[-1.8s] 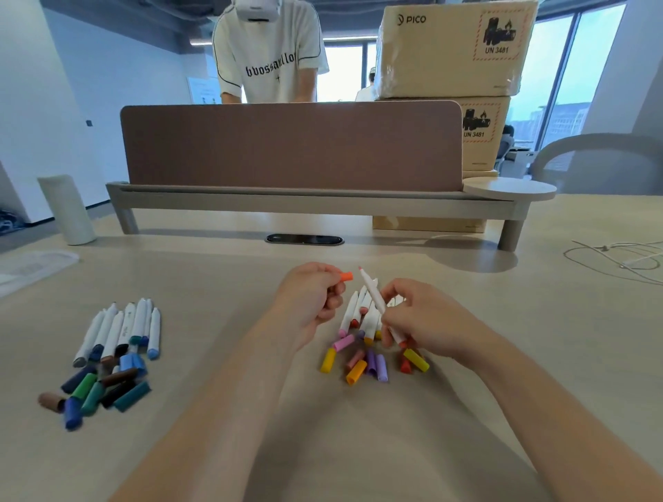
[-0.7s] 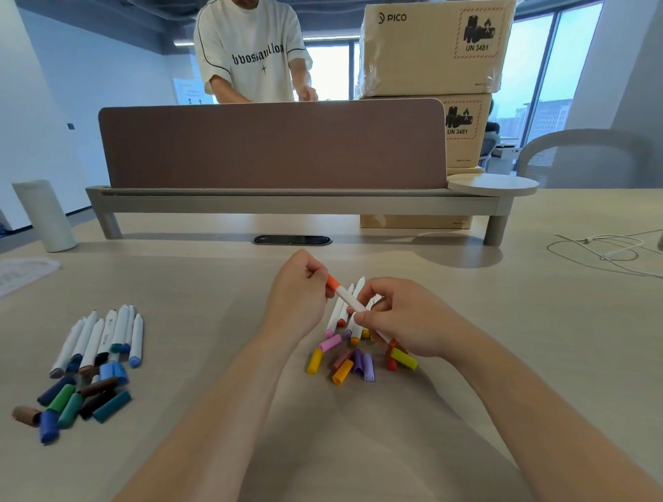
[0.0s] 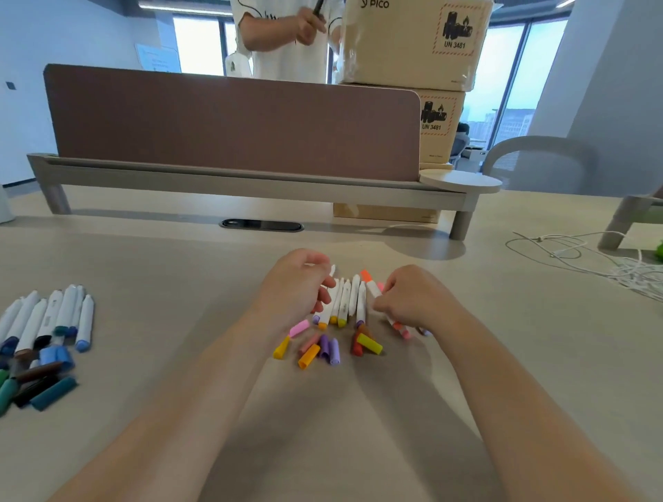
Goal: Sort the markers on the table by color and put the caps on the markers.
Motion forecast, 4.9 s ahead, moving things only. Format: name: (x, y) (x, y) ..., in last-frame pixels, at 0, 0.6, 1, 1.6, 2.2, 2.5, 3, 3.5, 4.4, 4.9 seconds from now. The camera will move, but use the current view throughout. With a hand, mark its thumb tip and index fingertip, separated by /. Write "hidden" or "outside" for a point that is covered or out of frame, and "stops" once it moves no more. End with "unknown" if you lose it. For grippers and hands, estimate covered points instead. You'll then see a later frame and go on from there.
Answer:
white marker with red-orange end: (380, 300) (389, 320) stops
red-orange marker cap: (366, 275) hidden hidden hidden hidden hidden hidden hidden hidden (372, 287)
white marker with purple end: (362, 302) (362, 302) (361, 293) (361, 278) (359, 280) (357, 280) (334, 295) (332, 308) (376, 299) (376, 316)
purple marker cap: (324, 346) (324, 346) (324, 346) (324, 346) (327, 343) (326, 317) (300, 257) (301, 257) (357, 263) (363, 288)
left hand: (322, 265)/(329, 260) (308, 261)/(320, 273) (300, 254)/(309, 267) (326, 312)/(324, 320) (336, 355)/(333, 334) (330, 326)/(328, 316) (297, 264)/(301, 251) (298, 256)/(300, 249) (312, 276)/(324, 266) (315, 276)/(331, 275)
right hand: (381, 302)/(391, 310) (368, 294)/(369, 297) (358, 307)/(364, 307) (359, 289)/(363, 290) (353, 279)/(354, 294) (350, 281)/(352, 296) (328, 302)/(330, 311) (322, 310)/(325, 327) (364, 293)/(371, 296) (371, 294)/(378, 296)

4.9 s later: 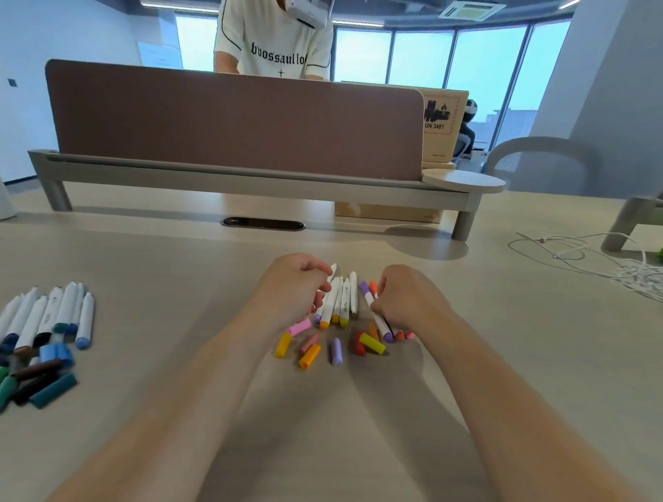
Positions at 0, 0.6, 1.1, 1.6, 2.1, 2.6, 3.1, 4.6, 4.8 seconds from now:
white marker with peach end: (353, 293) (356, 303) (364, 268) (395, 264) (389, 268) (390, 270) (383, 268) (360, 279) (374, 301)
peach marker cap: (373, 331) (373, 331) (373, 331) (364, 320) (356, 309) (347, 297) (345, 293) (342, 245) (364, 259)
left hand: (317, 275)/(334, 274) (310, 261)/(329, 264) (326, 270)/(337, 279) (387, 325)/(362, 334) (369, 330)/(352, 333) (345, 296)/(341, 301) (342, 297)/(346, 292) (314, 259)/(321, 226) (300, 257)/(317, 252)
right hand: (373, 294)/(380, 296) (355, 289)/(360, 287) (369, 283)/(376, 289) (390, 277)/(392, 280) (383, 273)/(387, 279) (390, 267)/(385, 271) (383, 263)/(378, 269) (352, 277)/(358, 291) (365, 288)/(378, 302)

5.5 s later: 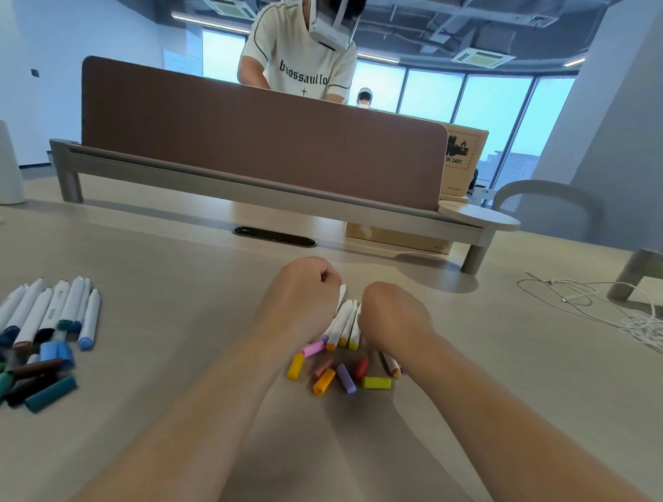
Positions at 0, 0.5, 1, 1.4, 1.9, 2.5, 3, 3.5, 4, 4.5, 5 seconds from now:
white marker with lime-yellow end: (356, 328) (365, 330) (400, 308) (408, 296) (368, 335) (368, 343) (376, 338) (384, 334) (378, 343) (384, 358) (384, 358)
lime-yellow marker cap: (377, 383) (377, 383) (384, 383) (389, 369) (326, 281) (337, 285) (341, 298) (364, 302) (366, 314) hidden hidden
white marker with golden-yellow end: (348, 324) (348, 324) (348, 324) (348, 324) (348, 324) (348, 324) (348, 324) (348, 324) (348, 324) (350, 331) (361, 310)
left hand: (322, 268)/(337, 280) (328, 266)/(339, 281) (391, 385)/(380, 373) (391, 362)/(378, 367) (324, 276)/(331, 274) (331, 275)/(336, 274) (334, 285)/(339, 287) (332, 283)/(345, 292) (319, 276)/(333, 290) (315, 273)/(327, 288) (340, 362)/(305, 357)
right hand: (374, 315)/(370, 315) (359, 315)/(367, 319) (394, 311)/(406, 324) (400, 299)/(412, 310) (356, 321)/(353, 332) (351, 333)/(352, 345) (352, 318)/(357, 331) (365, 327)/(380, 329) (372, 320)/(380, 321) (354, 320)/(363, 325) (365, 314)/(373, 324)

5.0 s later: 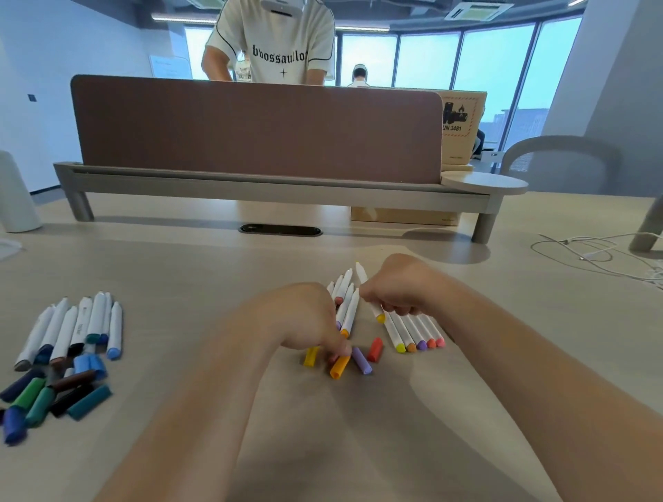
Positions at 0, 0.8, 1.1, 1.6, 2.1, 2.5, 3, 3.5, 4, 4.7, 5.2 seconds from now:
white marker with golden-yellow end: (370, 293) (380, 284) (368, 295) (372, 292) (371, 292) (369, 292) (359, 301) (357, 306) (352, 317) (373, 298) (384, 320)
golden-yellow marker cap: (311, 356) (311, 356) (311, 356) (311, 356) (311, 356) (307, 357) (310, 279) (307, 273) (317, 278) (353, 261) (370, 293)
orange marker cap: (340, 365) (337, 309) (324, 276) (341, 321) (347, 346) stops
left hand: (353, 345)/(320, 344) (334, 313)/(320, 330) (323, 279)/(323, 290) (340, 328)/(326, 341) (342, 324)/(312, 333) (313, 354)/(297, 353) (308, 278)/(314, 279) (297, 269)/(306, 272) (306, 269)/(319, 276) (328, 262)/(337, 253) (317, 261)/(334, 272)
right hand: (374, 296)/(382, 305) (378, 289)/(390, 301) (371, 304)/(371, 311) (371, 297)/(375, 302) (369, 293)/(370, 301) (367, 293)/(368, 302) (355, 303)/(355, 311) (352, 311)/(354, 318) (350, 320)/(348, 331) (366, 294)/(371, 305) (384, 315)/(389, 309)

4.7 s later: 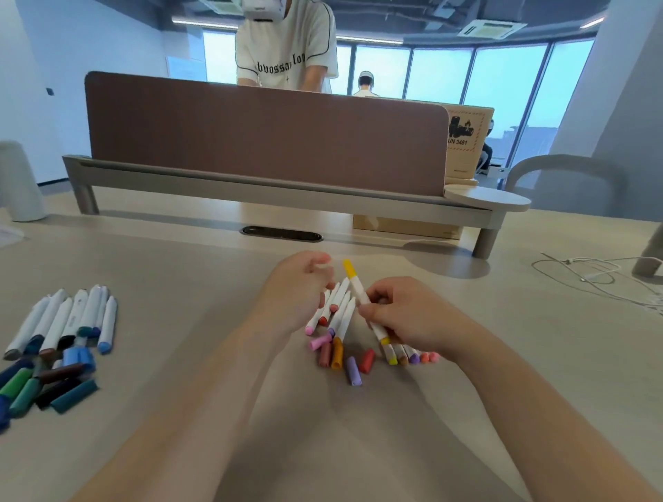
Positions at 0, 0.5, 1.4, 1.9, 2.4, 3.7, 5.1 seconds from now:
white marker with golden-yellow end: (368, 307) (376, 331) (383, 341) stops
golden-yellow marker cap: (349, 269) (365, 303) hidden hidden hidden hidden hidden
white marker with orange end: (345, 319) (345, 319) (360, 308) (375, 304) (357, 322) (353, 313) (368, 335)
orange marker cap: (337, 354) (337, 354) (337, 354) (340, 352) (315, 275) (333, 272) hidden
white marker with lavender end: (340, 314) (340, 314) (340, 314) (340, 314) (340, 314) (340, 314) (350, 328)
left hand: (325, 269)/(334, 261) (313, 267)/(329, 279) (325, 291)/(323, 304) (343, 364)/(341, 344) (319, 293)/(316, 277) (322, 270)/(330, 266) (309, 265)/(326, 271)
right hand: (360, 303)/(365, 315) (378, 325)/(384, 319) (353, 300)/(362, 312) (372, 303)/(385, 314) (352, 319)/(357, 331) (342, 307)/(351, 327) (345, 326)/(349, 318)

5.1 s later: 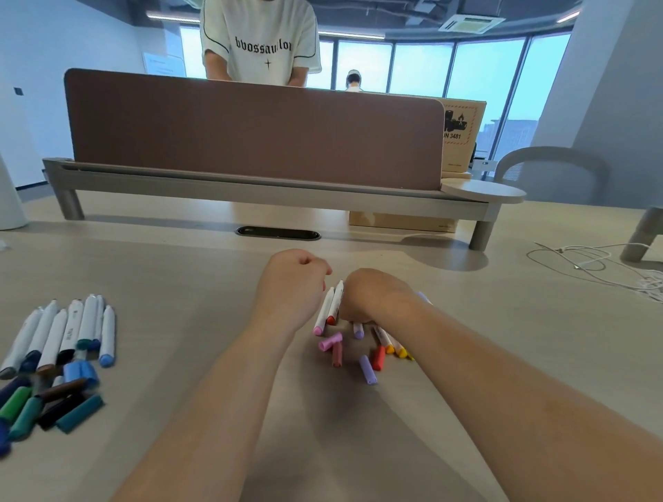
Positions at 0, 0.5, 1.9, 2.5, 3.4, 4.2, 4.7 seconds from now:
white marker with lavender end: (357, 326) (387, 302) (364, 315) (364, 321) (371, 315) (364, 326) (364, 326)
lavender marker cap: (368, 370) (369, 376) (323, 275) (323, 279) (357, 284) hidden hidden
left hand: (316, 264)/(335, 270) (381, 368)/(360, 360) (312, 274)/(322, 273) (313, 275)/(318, 269) (311, 265)/(328, 266) (298, 262)/(306, 269) (342, 331)/(317, 332)
right hand: (353, 324)/(356, 316) (389, 305)/(397, 323) (356, 307)/(355, 316) (353, 316)/(357, 320) (366, 286)/(384, 307) (343, 288)/(350, 294) (349, 288)/(359, 294)

